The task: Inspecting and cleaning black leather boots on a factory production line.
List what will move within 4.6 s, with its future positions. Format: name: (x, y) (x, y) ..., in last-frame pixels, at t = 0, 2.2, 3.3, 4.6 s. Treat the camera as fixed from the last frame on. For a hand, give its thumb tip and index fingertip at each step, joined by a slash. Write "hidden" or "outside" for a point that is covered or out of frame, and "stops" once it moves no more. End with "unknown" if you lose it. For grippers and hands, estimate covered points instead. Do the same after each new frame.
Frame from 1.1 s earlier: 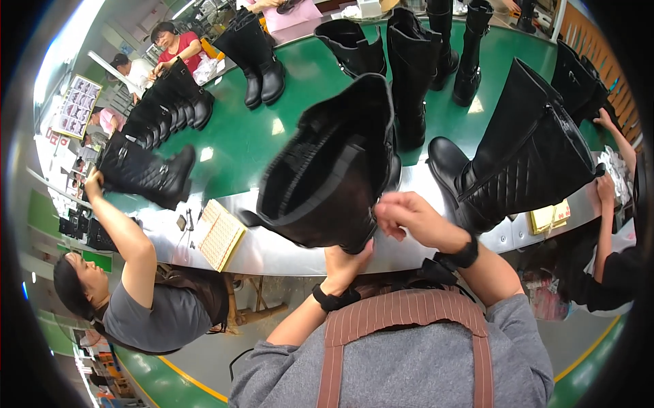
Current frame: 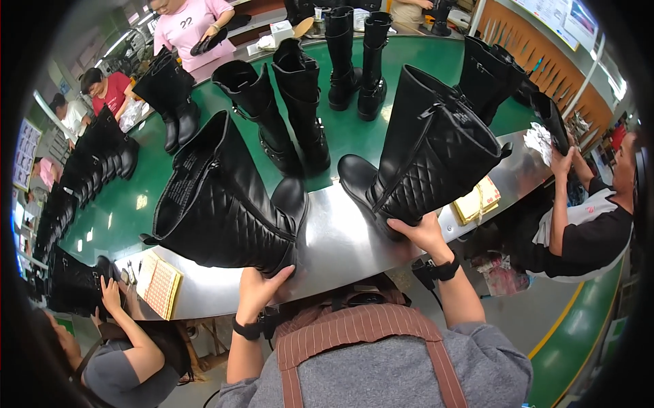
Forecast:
black quilted leather boot: (424, 158) (438, 177) (432, 168) (407, 173)
left hand: (290, 268)/(278, 256) (376, 169)/(374, 153) (380, 246)/(370, 243) (293, 268)/(280, 249)
right hand: (391, 224)/(396, 207) (497, 261)/(493, 242) (462, 228)/(487, 181) (370, 258)/(371, 221)

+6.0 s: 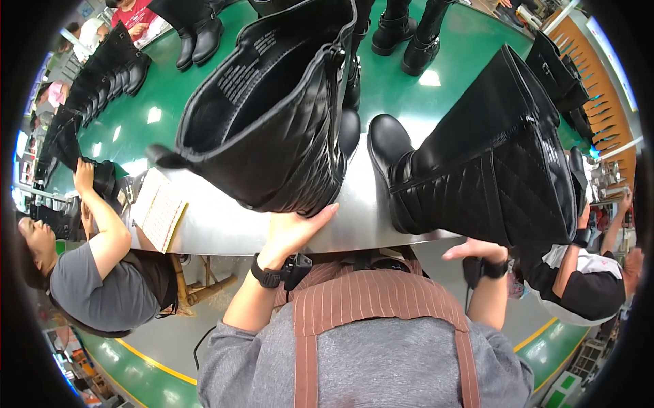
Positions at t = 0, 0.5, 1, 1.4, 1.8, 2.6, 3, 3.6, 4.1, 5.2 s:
black quilted leather boot: (276, 128) (272, 181) (283, 187) (270, 185) (301, 222) (391, 188) (471, 230) (345, 50) (324, 64) (313, 63)
black quilted leather boot: (475, 168) (463, 183) (458, 182) (467, 183) (499, 217) (434, 177) (440, 115) (449, 54) (430, 63) (435, 68)
left hand: (333, 209)/(323, 191) (318, 214)/(320, 190) (309, 215)/(334, 194) (314, 226)/(329, 201) (375, 212)/(371, 194) (374, 207)/(359, 157) (343, 157)/(371, 148) (295, 171)/(337, 146) (287, 170)/(317, 147) (292, 184)/(303, 149)
right hand: (442, 247)/(437, 203) (432, 216)/(416, 199) (444, 225)/(419, 203) (432, 237)/(424, 206) (404, 218)/(408, 190) (447, 135)/(418, 122) (453, 157)/(420, 141) (478, 179)/(444, 154) (465, 172)/(433, 153) (453, 178)/(427, 159)

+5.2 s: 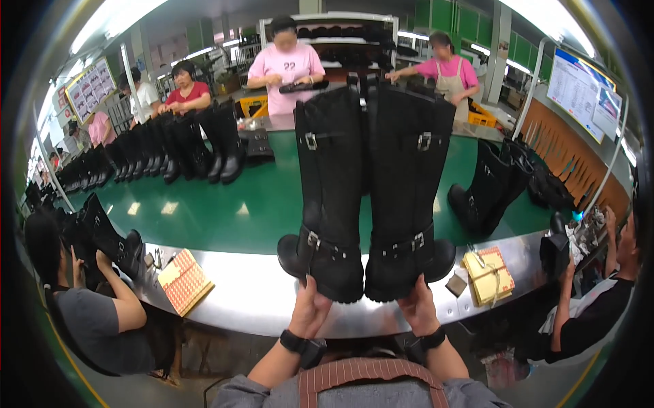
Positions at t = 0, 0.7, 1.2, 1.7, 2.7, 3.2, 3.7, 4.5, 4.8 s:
black quilted leather boot: (329, 199) (322, 199) (322, 200) (329, 207) (319, 205) (312, 199) (340, 233) (319, 234) (305, 239)
black quilted leather boot: (407, 199) (404, 197) (408, 200) (425, 211) (423, 211) (416, 207) (429, 237) (406, 236) (408, 237)
left hand: (308, 274)/(317, 256) (307, 273)/(302, 260) (311, 278)/(302, 261) (315, 287)/(309, 266) (304, 286)/(294, 266) (286, 276)/(292, 259) (314, 264)/(337, 262) (312, 265)/(323, 263) (307, 271)/(320, 270)
right hand: (423, 272)/(405, 264) (422, 271)/(409, 262) (416, 277)/(411, 266) (415, 289)/(411, 274) (419, 287)/(417, 274) (425, 285)/(416, 268) (383, 280)/(382, 262) (502, 290)/(505, 288) (505, 292)/(508, 290)

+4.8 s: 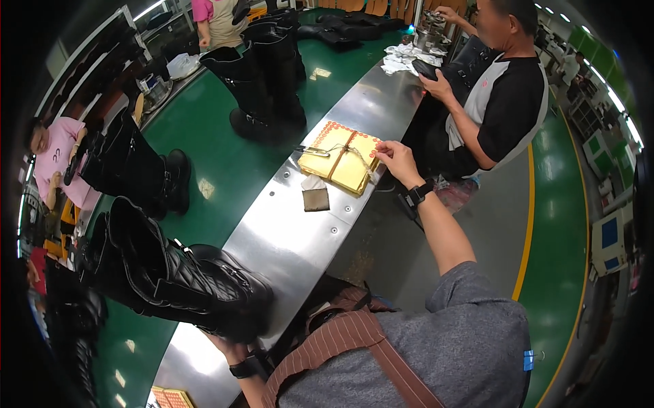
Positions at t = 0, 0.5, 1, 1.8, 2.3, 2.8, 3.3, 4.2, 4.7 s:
black quilted leather boot: (169, 304) (162, 295) (160, 283) (192, 264) (192, 264) (191, 264) (200, 273) (168, 300) (84, 305)
black quilted leather boot: (179, 270) (179, 270) (179, 270) (179, 270) (179, 270) (179, 270) (179, 270) (157, 290) (77, 283)
small red sticker: hidden hidden hidden hidden (348, 100) (135, 227) (192, 286) (106, 296) hidden
left hand: (201, 318)/(208, 304) (206, 299)/(213, 286) (209, 289)/(215, 277) (200, 312)/(217, 288) (198, 312)/(214, 286) (197, 312)/(212, 284) (195, 338)/(191, 316) (191, 321)/(161, 330) (84, 295)/(82, 307)
right hand: (379, 152)/(380, 148) (369, 155)/(372, 151) (368, 155)/(370, 150) (381, 149)/(382, 145) (339, 98)/(342, 99) (96, 276)/(93, 259) (187, 191)/(170, 162) (271, 323)/(240, 300) (292, 276)/(291, 275)

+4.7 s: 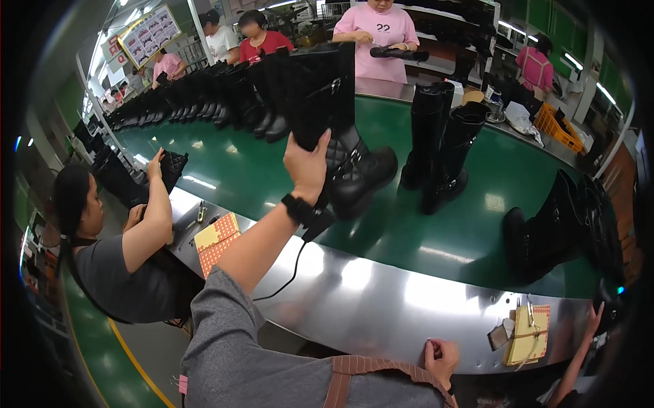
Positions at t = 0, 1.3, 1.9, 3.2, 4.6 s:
black quilted leather boot: (307, 128) (337, 111) stops
black quilted leather boot: (342, 122) (367, 110) stops
left hand: (328, 132)/(307, 128) (373, 289)/(373, 289) (353, 294)/(356, 296) (351, 293)/(361, 298) (354, 291)/(361, 298)

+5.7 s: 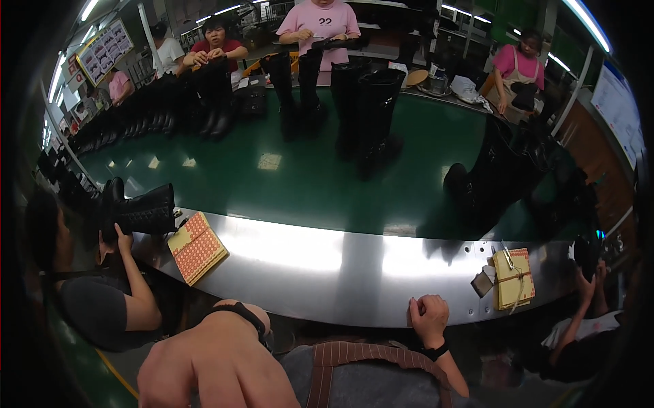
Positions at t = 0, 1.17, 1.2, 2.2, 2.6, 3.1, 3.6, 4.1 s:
black quilted leather boot: (348, 110) (346, 126) (344, 125) (363, 196) (345, 203) (345, 215) (375, 215) (384, 258)
black quilted leather boot: (379, 122) (370, 128) (369, 130) (399, 204) (473, 226) (483, 248) (494, 246) (494, 246)
left hand: outside (359, 116)/(345, 130) (355, 114)/(342, 133) (376, 244)/(359, 227) (342, 257)/(348, 231) (337, 268)/(293, 250) (362, 283)/(367, 261) (356, 318)/(365, 306)
right hand: (414, 301)/(421, 309) (414, 303)/(420, 312) (414, 303)/(420, 312) (354, 300)/(398, 244) (444, 267)/(450, 257) (443, 291)/(473, 280) (418, 312)/(432, 306) (406, 285)/(411, 276)

